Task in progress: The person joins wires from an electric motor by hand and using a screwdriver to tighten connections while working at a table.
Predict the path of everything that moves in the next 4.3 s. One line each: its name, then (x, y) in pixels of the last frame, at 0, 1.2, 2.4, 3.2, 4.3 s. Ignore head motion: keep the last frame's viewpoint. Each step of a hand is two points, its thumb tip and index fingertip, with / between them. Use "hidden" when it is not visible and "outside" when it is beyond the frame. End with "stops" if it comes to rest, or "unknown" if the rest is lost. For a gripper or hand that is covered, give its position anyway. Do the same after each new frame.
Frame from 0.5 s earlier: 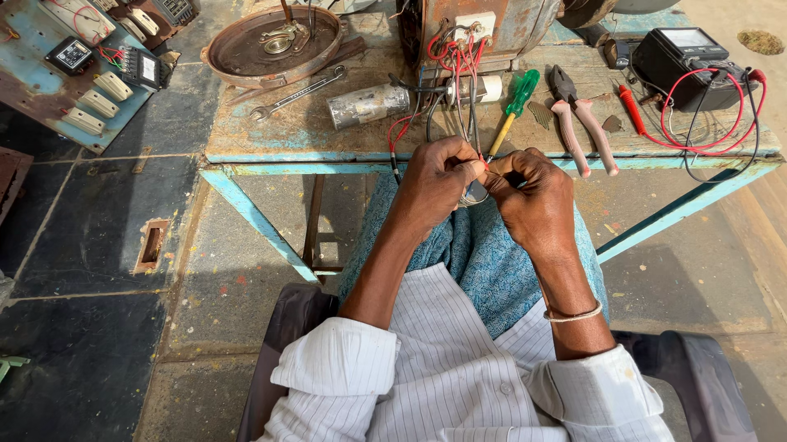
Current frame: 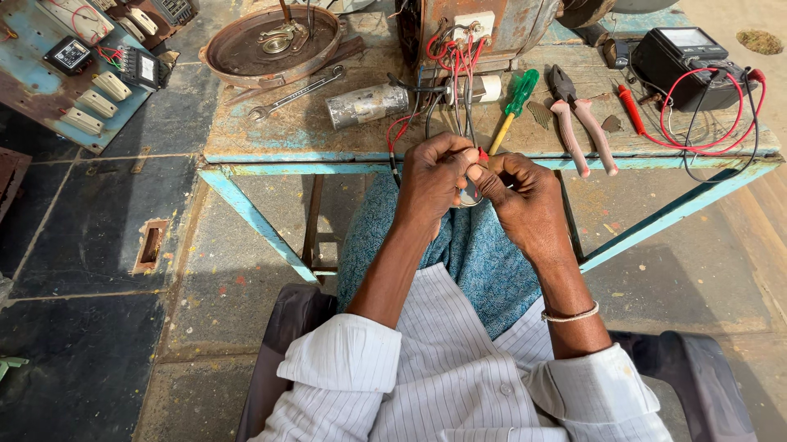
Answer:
short red wire piece: hidden (484, 178) (487, 168) (485, 170) (489, 161)
right hand: (468, 174)/(473, 179) (489, 165)/(476, 176) (488, 176)/(483, 169) (491, 168)/(485, 173) (492, 158)/(491, 173)

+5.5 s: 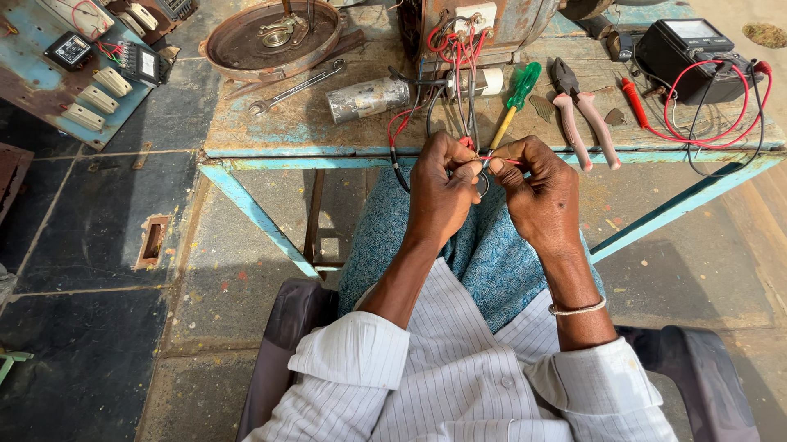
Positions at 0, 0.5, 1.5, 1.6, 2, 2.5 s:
short red wire piece: (499, 160) (496, 167) (573, 131) stops
left hand: (479, 164)/(472, 162) (473, 144)/(476, 164) (462, 164)/(466, 174) (456, 165)/(463, 173) (469, 168)/(463, 161) (473, 145)/(479, 143)
right hand: (491, 163)/(498, 162) (488, 173)/(493, 168) (472, 159)/(479, 143) (473, 156)/(480, 145) (472, 157)/(465, 151) (484, 157)/(477, 156)

